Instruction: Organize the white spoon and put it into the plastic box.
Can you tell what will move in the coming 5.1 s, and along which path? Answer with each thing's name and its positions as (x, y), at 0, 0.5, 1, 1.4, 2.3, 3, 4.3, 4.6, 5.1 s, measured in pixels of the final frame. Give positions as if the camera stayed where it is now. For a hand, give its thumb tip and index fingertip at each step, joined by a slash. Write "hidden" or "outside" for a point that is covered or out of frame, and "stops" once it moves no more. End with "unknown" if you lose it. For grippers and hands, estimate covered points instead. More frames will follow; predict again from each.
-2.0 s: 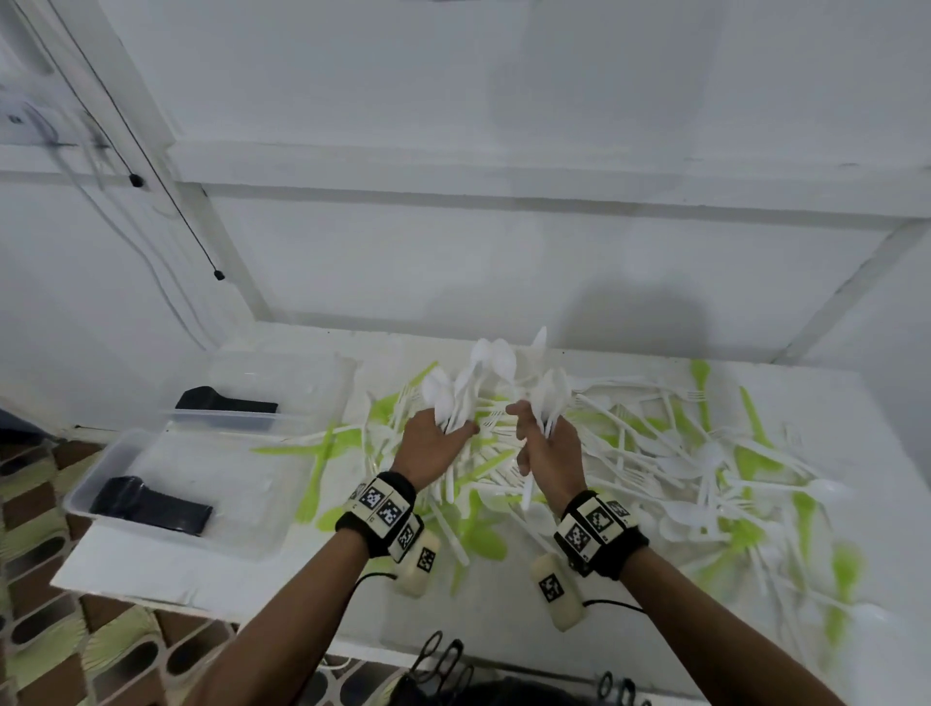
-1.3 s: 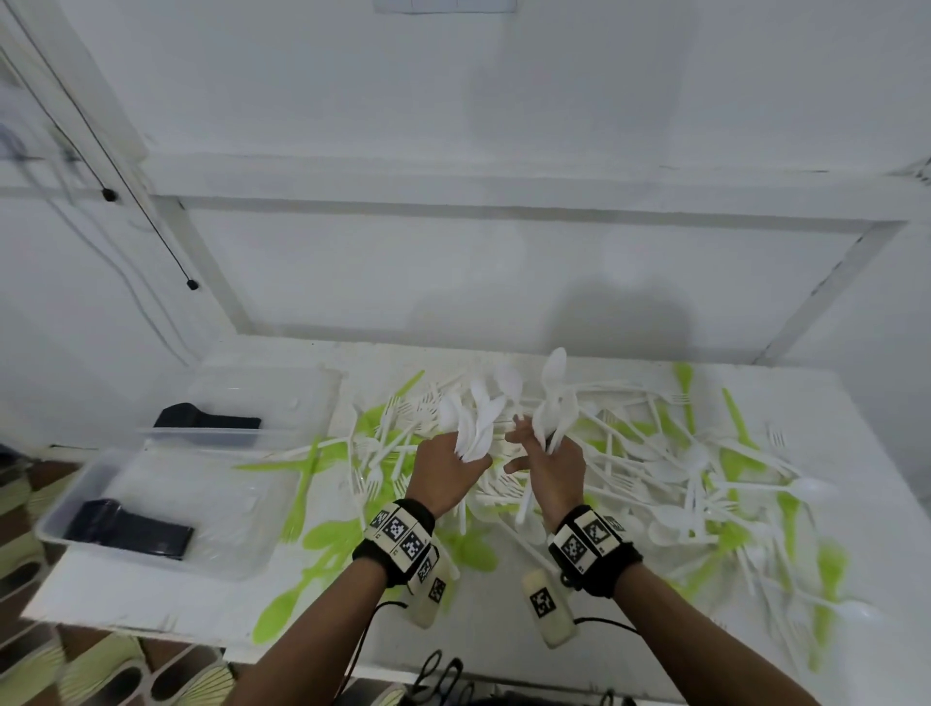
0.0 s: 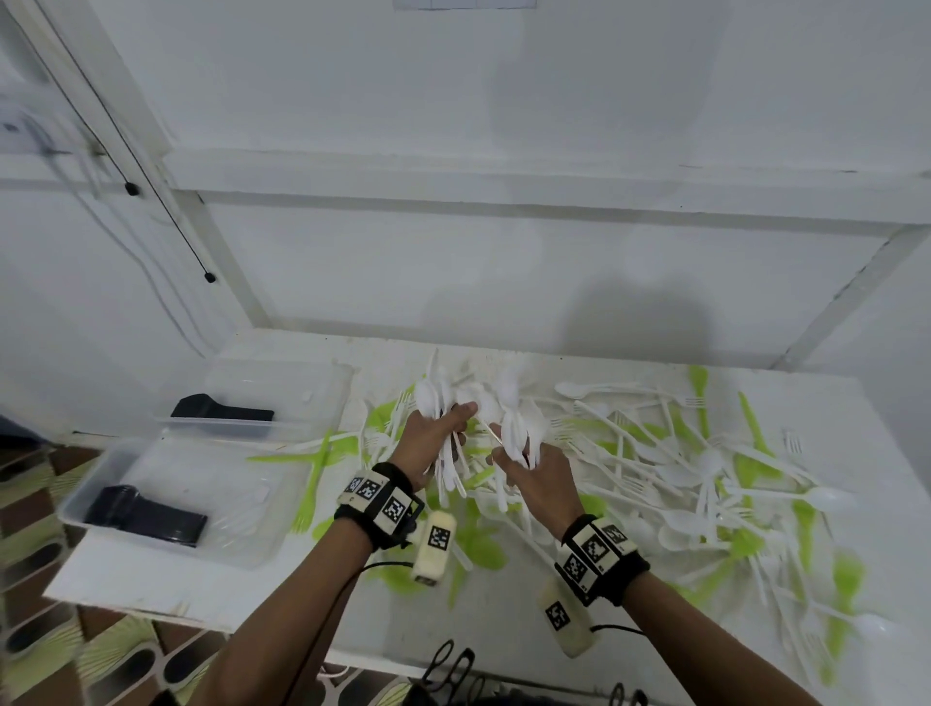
bunch of white plastic spoons: (438, 405) (391, 387) (431, 393) (426, 396) (440, 404) (421, 401) (461, 421) (458, 413) (452, 431)
stack of white plastic spoons: (522, 429) (542, 417) (499, 427) (509, 419) (504, 440) (531, 429) (529, 411) (526, 413) (533, 416)
left hand: (478, 407)/(464, 420) (428, 386)/(421, 405) (463, 405)/(457, 418) (456, 399)/(456, 417) (459, 405)/(464, 421) (442, 399)/(448, 410) (490, 427)/(488, 440) (485, 419)/(489, 433) (475, 443)/(482, 441)
right hand: (496, 448)/(501, 456) (529, 438)/(524, 435) (495, 446)/(499, 449) (493, 431)/(480, 421) (501, 479)/(473, 474) (520, 433)/(502, 445) (499, 435)/(504, 450) (521, 433)/(506, 433) (523, 438)/(531, 421)

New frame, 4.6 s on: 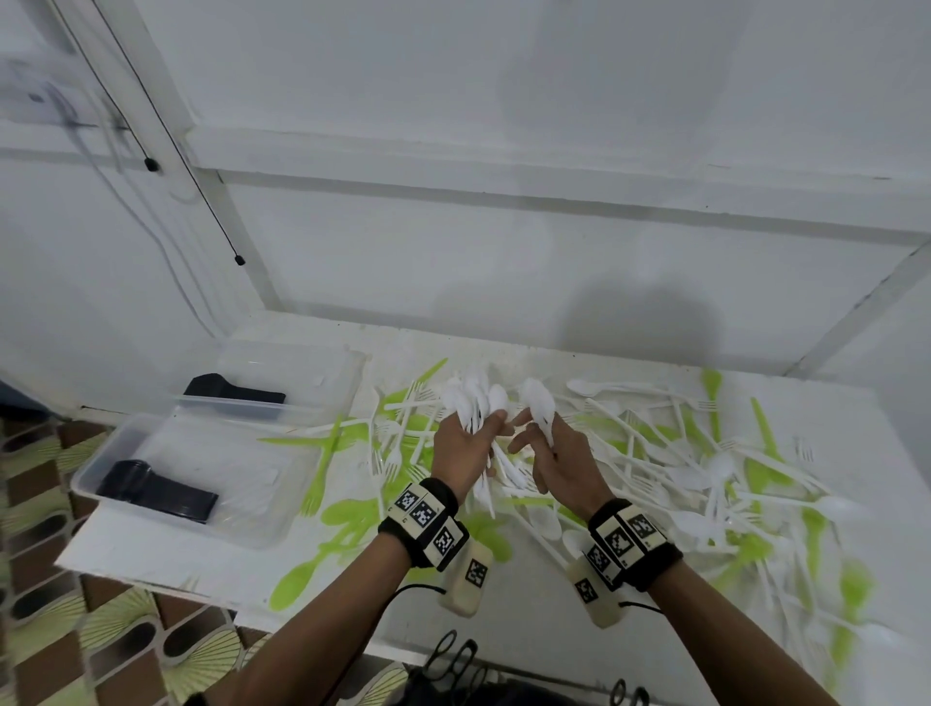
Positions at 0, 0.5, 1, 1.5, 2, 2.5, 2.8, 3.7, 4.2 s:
bunch of white plastic spoons: (471, 405) (465, 422) (457, 414) (461, 411) (471, 416) (466, 420) (478, 423) (478, 420) (455, 429)
left hand: (498, 412)/(501, 426) (487, 435)/(494, 434) (478, 426)/(488, 433) (488, 412)/(492, 424) (490, 429)/(496, 430) (486, 433)/(495, 439) (498, 436)/(499, 454) (501, 432)/(501, 441) (481, 436)/(478, 444)
right hand: (534, 427)/(519, 426) (536, 432)/(545, 416) (516, 431)/(521, 422) (532, 434)/(511, 432) (530, 415)/(517, 416) (524, 413)/(517, 423) (517, 419)/(509, 426) (513, 440)/(515, 418) (510, 406)/(502, 410)

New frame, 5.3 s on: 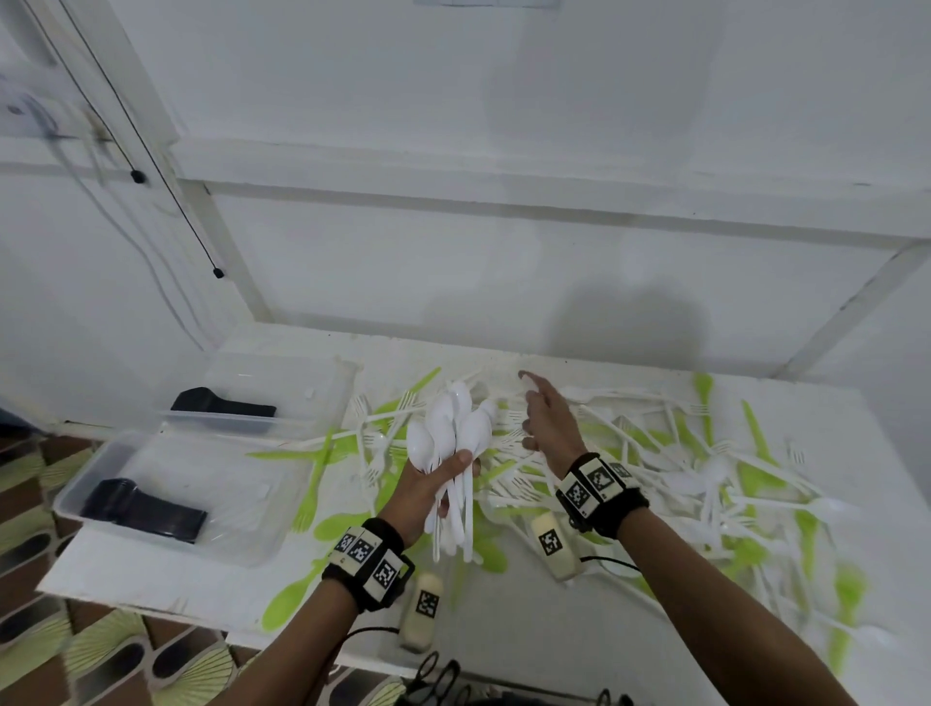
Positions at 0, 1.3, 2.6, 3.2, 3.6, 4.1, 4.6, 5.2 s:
bunch of white plastic spoons: (451, 440) (475, 428) (477, 437) (437, 415) (436, 413) (463, 428) (471, 432) (480, 440)
stack of white plastic spoons: hidden hidden hidden (492, 447) (520, 449) (512, 443) (524, 440) (542, 418)
white plastic spoon: (529, 387) (512, 416) hidden hidden hidden hidden hidden hidden
left hand: (467, 452)/(473, 459) (496, 446)/(496, 462) (502, 461)/(497, 452) (475, 421)/(470, 430) (464, 415)/(470, 428) (497, 438)/(493, 448) (499, 460)/(496, 457) (504, 467)/(486, 480)
right hand: (534, 392)/(521, 377) (510, 414)/(507, 410) (493, 422)/(489, 429) (476, 451)/(482, 445) (504, 434)/(517, 429) (507, 426)/(514, 416) (499, 423)/(516, 416) (528, 416)/(549, 399)

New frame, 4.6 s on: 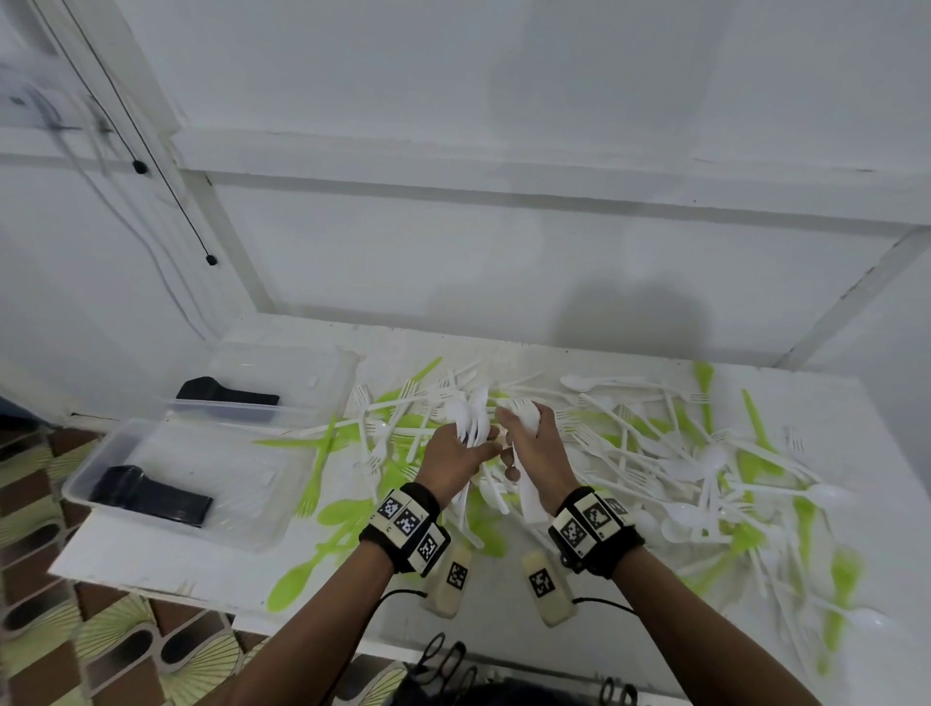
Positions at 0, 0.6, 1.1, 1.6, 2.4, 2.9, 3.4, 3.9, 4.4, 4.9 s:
bunch of white plastic spoons: (471, 419) (480, 427) (472, 423) (473, 415) (473, 415) (460, 418) (472, 418) (479, 421) (479, 419) (500, 416)
stack of white plastic spoons: (524, 426) (542, 405) (553, 404) (534, 397) (536, 409) (544, 399) (531, 411) (526, 416) (561, 402) (544, 397)
left hand: (499, 446)/(496, 443) (504, 452)/(486, 466) (485, 438)/(500, 439) (505, 436)/(500, 436) (492, 425)/(503, 448) (493, 428)/(497, 406) (496, 428)/(504, 447) (499, 434)/(500, 452) (494, 436)/(494, 461) (519, 432)/(511, 448)
right hand: (500, 410)/(516, 404) (528, 403)/(549, 387) (538, 398)/(550, 387) (514, 401)/(528, 387) (520, 390)/(537, 388) (521, 395)/(528, 388) (516, 382)/(523, 390) (492, 411)/(500, 420) (534, 391)/(544, 400) (525, 392)/(556, 386)

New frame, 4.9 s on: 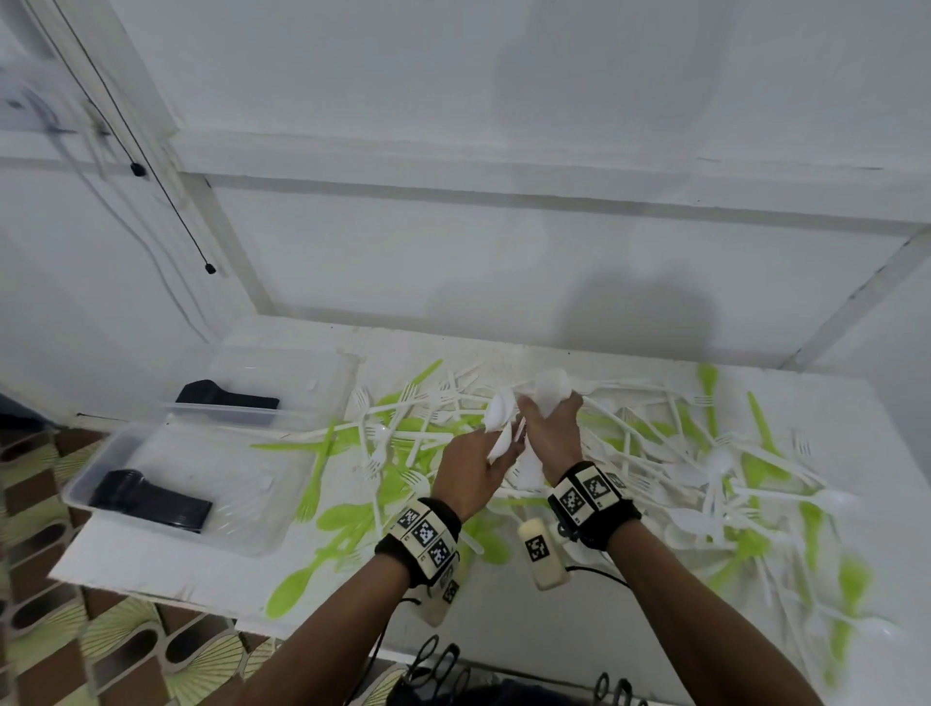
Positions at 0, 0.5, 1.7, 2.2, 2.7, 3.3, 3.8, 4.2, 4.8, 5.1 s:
bunch of white plastic spoons: (500, 421) (464, 414) (496, 425) (494, 411) (500, 410) (495, 416) (496, 422) (495, 422) (491, 416) (497, 413)
stack of white plastic spoons: (545, 400) (531, 414) (541, 414) (534, 417) (539, 423) (525, 450) (525, 453) (528, 445) (542, 434) (531, 429)
left hand: (519, 437)/(511, 453) (471, 444)/(484, 437) (506, 435)/(511, 439) (505, 433)/(513, 450) (524, 443)/(529, 421) (508, 455)/(533, 434) (527, 455)/(533, 439) (537, 460)/(538, 432) (491, 451)/(515, 459) (484, 457)/(499, 453)
right hand: (525, 396)/(557, 390) (513, 412)/(535, 380) (513, 402)/(542, 383) (512, 393)/(539, 389) (526, 410)/(542, 397) (529, 413)/(537, 418) (528, 418)/(523, 418) (550, 398)/(523, 412) (530, 406)/(565, 387) (506, 410)/(529, 391)

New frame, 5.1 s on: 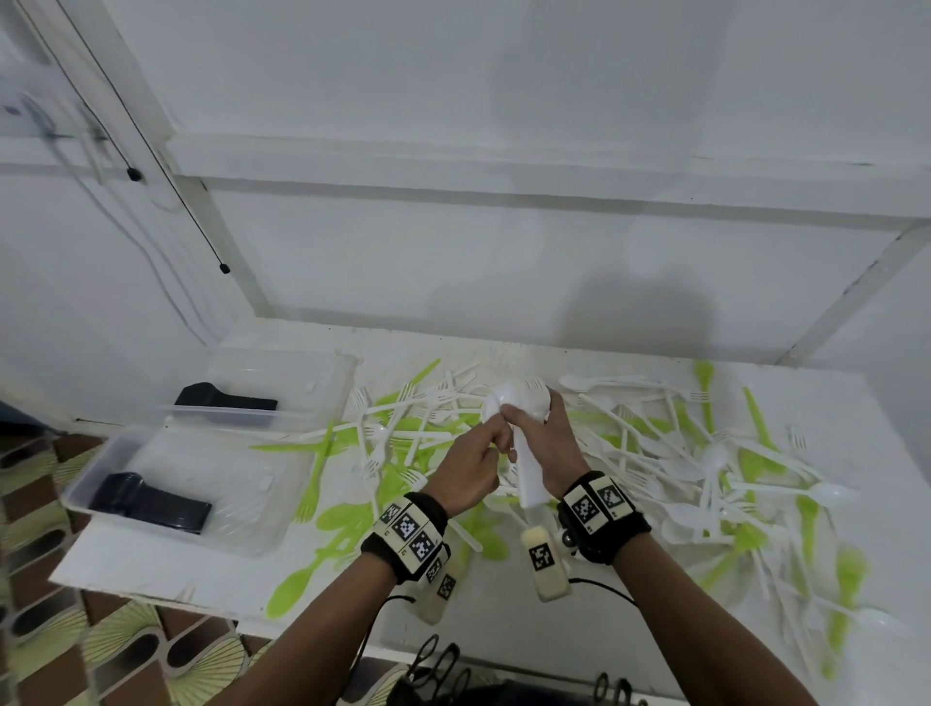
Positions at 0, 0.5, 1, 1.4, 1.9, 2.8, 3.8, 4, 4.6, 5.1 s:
bunch of white plastic spoons: (495, 410) (503, 420) (492, 432) hidden hidden hidden hidden hidden hidden hidden
stack of white plastic spoons: (528, 426) (530, 427) (520, 438) (511, 431) (523, 424) (501, 432) (512, 430) (505, 428) (493, 430) (481, 432)
white plastic spoon: (585, 384) (585, 384) (585, 384) (585, 384) (585, 384) (585, 384) (593, 382) (556, 382) (516, 404) (518, 415)
left hand: (482, 455)/(497, 450) (486, 456)/(494, 409) (491, 452)/(472, 443) (493, 448)/(488, 458) (517, 453)/(501, 430) (509, 457)/(496, 407) (530, 455)/(508, 408) (514, 445)/(495, 407) (511, 437)/(480, 405) (505, 454)/(473, 411)
right hand: (503, 408)/(526, 389) (508, 419)/(532, 398) (500, 422)/(520, 405) (487, 422)/(521, 399) (504, 410)/(525, 406) (543, 396)/(533, 398) (584, 387)/(582, 383) (565, 392)/(563, 390) (512, 426)/(509, 428) (536, 427)/(527, 435)

